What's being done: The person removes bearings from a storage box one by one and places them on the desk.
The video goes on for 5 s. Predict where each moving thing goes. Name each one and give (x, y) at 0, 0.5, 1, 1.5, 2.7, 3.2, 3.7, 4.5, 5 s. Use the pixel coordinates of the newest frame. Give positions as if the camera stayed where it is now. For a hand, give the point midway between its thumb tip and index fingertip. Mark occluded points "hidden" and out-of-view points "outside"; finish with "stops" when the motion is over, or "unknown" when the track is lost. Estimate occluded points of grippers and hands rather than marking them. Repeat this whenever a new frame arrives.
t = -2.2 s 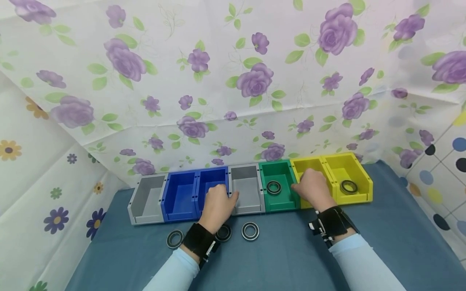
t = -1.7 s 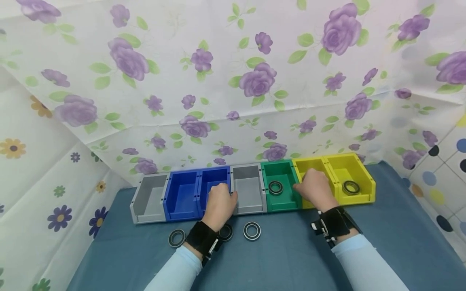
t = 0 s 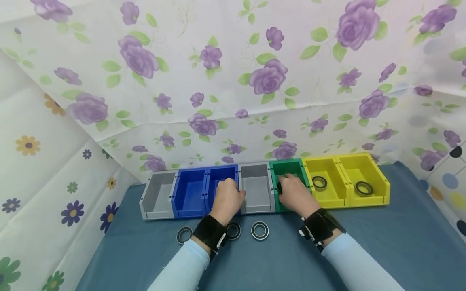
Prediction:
black and silver ring bearing: (282, 188) (280, 188) (282, 188) (283, 187) (287, 211) (283, 223) (280, 225) stops
right hand: (276, 184) (276, 185) (277, 192) (276, 189) (276, 207) (274, 220) (271, 223) (271, 225) (273, 208)

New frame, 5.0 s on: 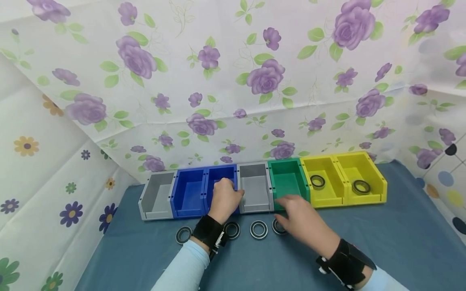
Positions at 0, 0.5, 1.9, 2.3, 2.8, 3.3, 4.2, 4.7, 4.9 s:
right hand: (272, 207) (291, 173) (310, 178) (308, 179) (311, 184) (311, 186) (310, 181) (310, 176) (308, 175)

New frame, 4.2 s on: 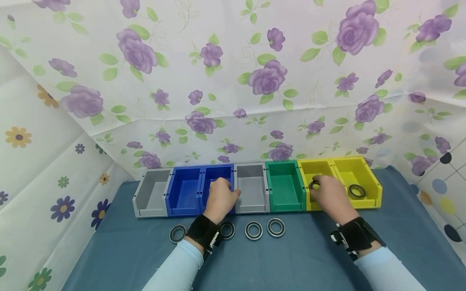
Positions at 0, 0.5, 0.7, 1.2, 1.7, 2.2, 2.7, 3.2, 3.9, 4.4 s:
black and silver ring bearing: (315, 187) (317, 182) (316, 181) (313, 183) (311, 200) (307, 216) (302, 223) stops
right hand: (307, 184) (307, 179) (305, 178) (301, 180) (299, 195) (296, 213) (291, 220) (290, 223) (291, 220) (312, 194)

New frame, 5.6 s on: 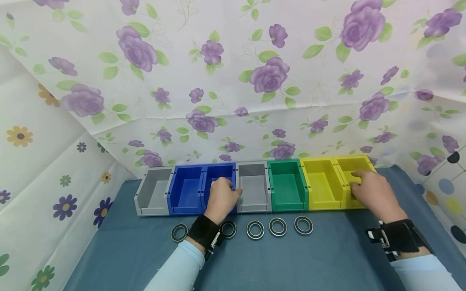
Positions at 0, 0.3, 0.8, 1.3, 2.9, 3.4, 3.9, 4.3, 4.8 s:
right hand: (346, 177) (347, 181) (347, 186) (346, 187) (345, 191) (343, 191) (346, 183) (347, 179) (345, 185)

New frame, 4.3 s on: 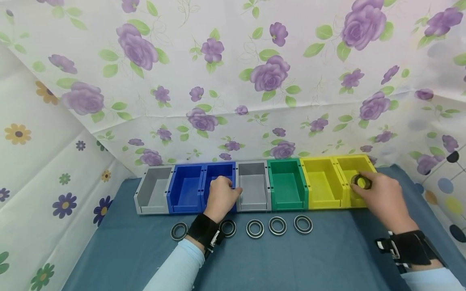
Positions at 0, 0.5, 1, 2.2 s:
black and silver ring bearing: (360, 183) (358, 188) (349, 203) (335, 224)
right hand: (347, 179) (345, 184) (335, 200) (321, 222)

